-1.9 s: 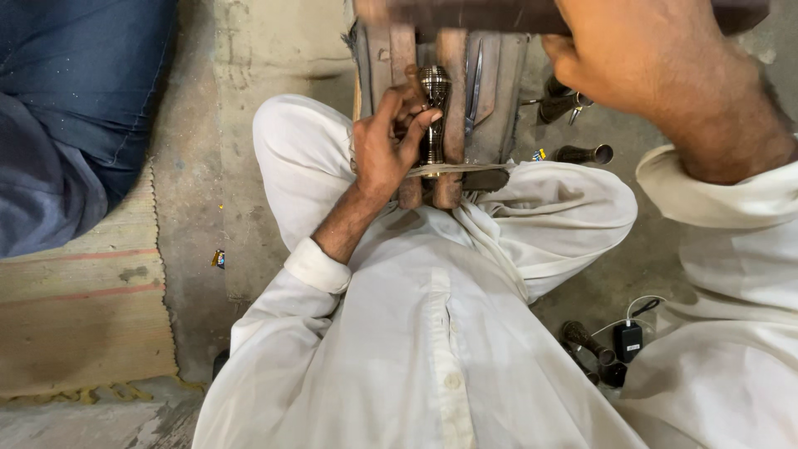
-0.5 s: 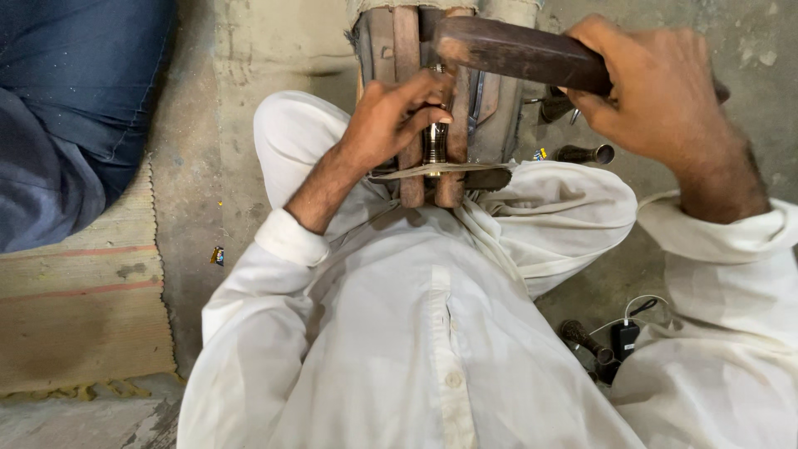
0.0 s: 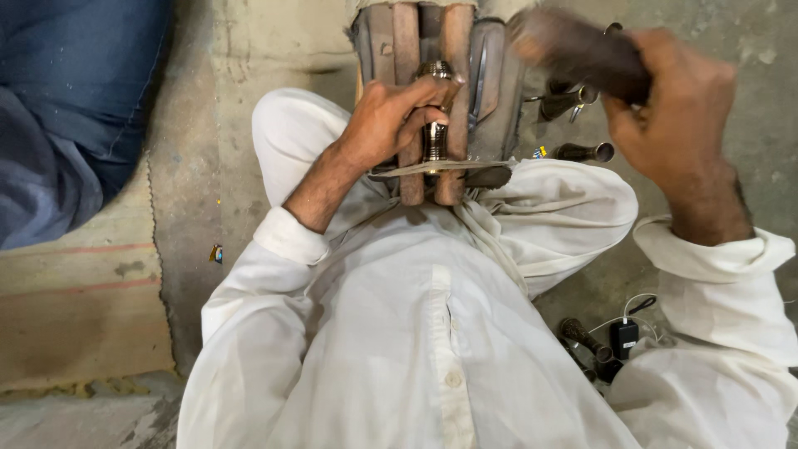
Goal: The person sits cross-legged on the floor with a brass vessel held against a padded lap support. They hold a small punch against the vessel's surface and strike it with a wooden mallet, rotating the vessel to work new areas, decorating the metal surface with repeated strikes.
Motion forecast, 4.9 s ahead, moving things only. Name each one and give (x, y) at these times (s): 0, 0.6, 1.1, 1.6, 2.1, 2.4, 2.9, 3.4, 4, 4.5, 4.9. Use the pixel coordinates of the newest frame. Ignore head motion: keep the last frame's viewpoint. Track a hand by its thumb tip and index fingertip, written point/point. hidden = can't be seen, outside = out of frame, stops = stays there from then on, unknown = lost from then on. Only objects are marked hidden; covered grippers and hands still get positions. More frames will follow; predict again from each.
dark wooden mallet stick: (611, 65) (603, 40) (595, 19) (594, 27) (620, 28) (604, 79) (590, 109) (592, 39) (554, 80) (425, 59) (422, 73)
small wooden-handled punch: (450, 95) (415, 81) (400, 81) (424, 87) (450, 78) (435, 57) (464, 95) (439, 82) (372, 60) (358, 120) (348, 111)
left hand: (445, 115)/(451, 85) (438, 108)/(421, 79) (432, 97)/(415, 84) (443, 105)/(427, 80) (451, 104)/(441, 73) (448, 94)/(442, 58) (450, 114)/(456, 87) (442, 110)/(436, 77) (400, 90)/(390, 67) (376, 137)/(369, 118) (366, 130)/(361, 108)

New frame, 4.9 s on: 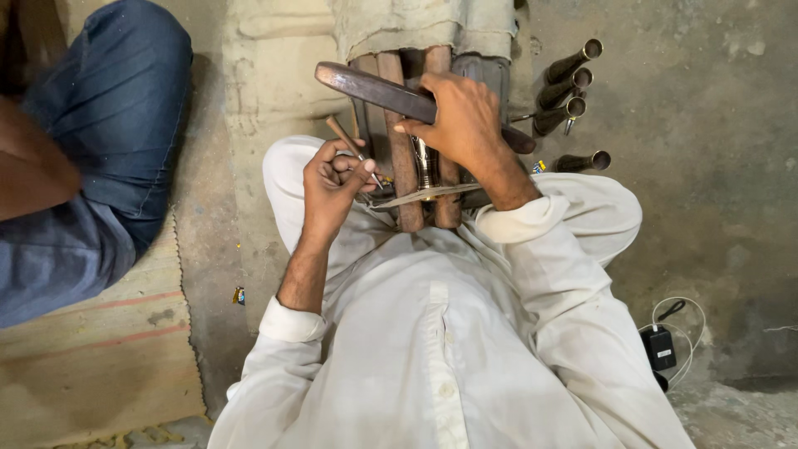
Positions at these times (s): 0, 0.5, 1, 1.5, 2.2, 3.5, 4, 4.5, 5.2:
dark wooden mallet stick: (418, 106) (518, 114) (578, 73) (582, 81) (573, 36) (590, 94) (586, 32) (531, 16) (567, 49)
small wooden-handled punch: (353, 148) (413, 73) (459, 78) (455, 81) (400, 91) (460, 91) (430, 82) (405, 92) (393, 116)
left hand: (372, 164)/(364, 144) (425, 111)/(420, 80) (450, 110)/(453, 69) (444, 109)/(444, 74) (420, 109)/(398, 99) (449, 117)/(450, 83) (433, 105)/(424, 81) (428, 106)/(406, 97) (414, 115)/(394, 116)
right hand: (399, 128)/(419, 94) (497, 133)/(491, 117) (537, 115)/(555, 91) (576, 98)/(585, 71) (581, 62)/(581, 31) (585, 107)/(593, 87) (576, 58)/(572, 21) (540, 43)/(524, 15) (543, 70)/(525, 42)

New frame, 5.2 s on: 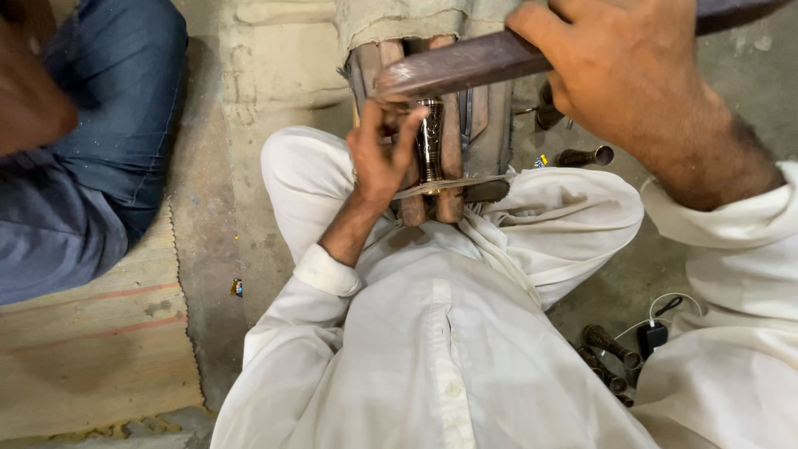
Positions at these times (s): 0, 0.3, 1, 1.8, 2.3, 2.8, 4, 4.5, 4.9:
dark wooden mallet stick: (574, 41) (546, 98) (587, 115) (603, 53) (575, 91) (591, 137) (599, 58) (548, 19) (540, 26)
small wooden-handled punch: (394, 107) (396, 57) (462, 98) (435, 86) (458, 91) (473, 118) (429, 94) (409, 90) (398, 96)
left hand: (415, 107)/(395, 107) (420, 90)/(408, 69) (452, 121)/(450, 95) (441, 114)/(427, 89) (454, 119)/(448, 86) (454, 131)/(468, 109) (437, 113)/(435, 82) (432, 108)/(415, 88) (428, 101)/(414, 88)
right hand: (548, 62)/(531, 33) (530, 127)/(545, 96) (580, 128)/(592, 98) (584, 72)/(578, 30) (559, 114)/(582, 78) (588, 155)/(594, 120) (579, 81)/(558, 34) (548, 42)/(540, 18) (546, 44)/(525, 19)

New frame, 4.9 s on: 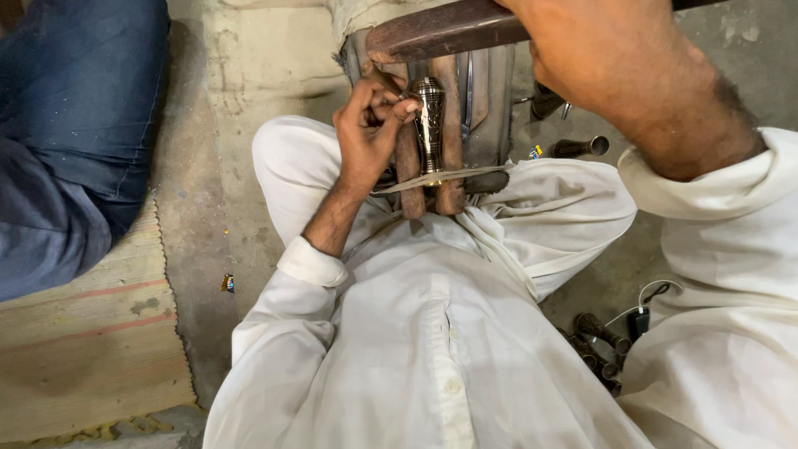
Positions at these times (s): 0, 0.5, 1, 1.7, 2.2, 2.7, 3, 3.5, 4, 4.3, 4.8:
dark wooden mallet stick: (536, 12) (602, 54) (600, 89) (594, 54) (594, 43) (594, 33) (594, 27) (612, 94) (597, 119) (598, 90) (591, 49)
small wooden-handled punch: (390, 85) (437, 89) (454, 102) (422, 94) (403, 86) (413, 89) (432, 90) (452, 99) (457, 118) (432, 97) (415, 90)
left hand: (421, 90)/(407, 76) (440, 112)/(437, 75) (433, 118)/(447, 101) (423, 105)/(433, 83) (431, 102)/(415, 78) (431, 109)/(418, 89) (436, 110)/(434, 85) (450, 123)/(450, 93) (437, 130)/(448, 112) (432, 119)/(437, 89) (429, 117)/(417, 88)
right hand: (541, 32)/(520, 5) (586, 72)/(571, 28) (597, 111)/(593, 68) (582, 73)/(559, 39) unknown

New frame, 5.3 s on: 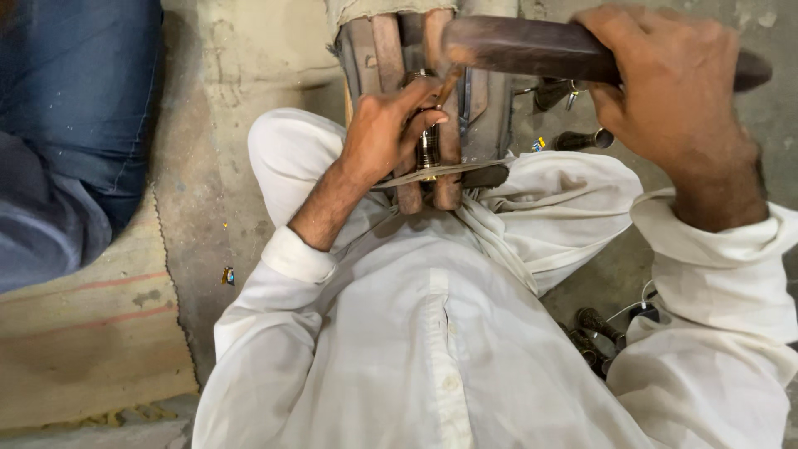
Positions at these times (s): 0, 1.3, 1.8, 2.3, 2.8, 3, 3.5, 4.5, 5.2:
dark wooden mallet stick: (605, 55) (591, 13) (580, 43) (614, 57) (618, 81) (597, 94) (594, 109) (548, 158) (419, 59)
small wooden-handled punch: (445, 90) (412, 88) (425, 88) (445, 92) (470, 85) (476, 91) (486, 109) (462, 77) (360, 118)
left hand: (445, 117)/(438, 84) (429, 118)/(410, 90) (432, 113)/(417, 85) (444, 115)/(435, 90) (458, 115)/(461, 83) (459, 119)/(469, 85) (464, 138)/(472, 107) (451, 117)/(456, 87) (381, 138)/(373, 117)
right hand: (602, 86)/(591, 41) (577, 44)/(573, 10) (576, 61)/(566, 26) (607, 80)/(601, 40) (600, 98)/(608, 68) (583, 115)/(596, 85) (560, 144)/(581, 121) (533, 186)/(546, 163) (402, 90)/(432, 67)

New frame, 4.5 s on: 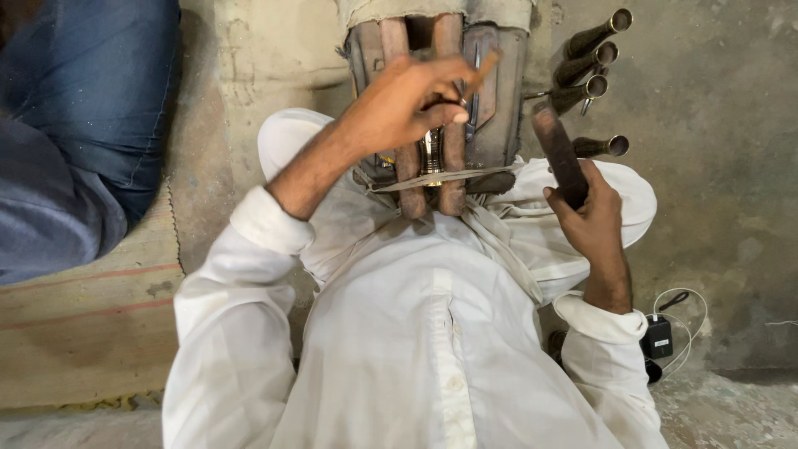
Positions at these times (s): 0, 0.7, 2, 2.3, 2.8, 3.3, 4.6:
dark wooden mallet stick: (564, 162) (434, 59) (551, 7) (567, 24) (633, 45) (638, 62) (623, 78)
small wooden-handled punch: (476, 79) (373, 117) (412, 102) (419, 101) (447, 90) (454, 95) (410, 113)
left hand: (464, 119)/(470, 88) (393, 138)/(386, 116) (440, 118)/(418, 109) (443, 117)/(425, 104) (451, 115)/(440, 85) (455, 118)/(447, 86) (428, 121)/(411, 108)
right hand: (546, 191)/(561, 167) (416, 90)/(446, 67) (549, 38)/outside (564, 50)/(538, 3) (613, 73)/(598, 26) (620, 78)/(620, 30) (581, 95)/(567, 65)

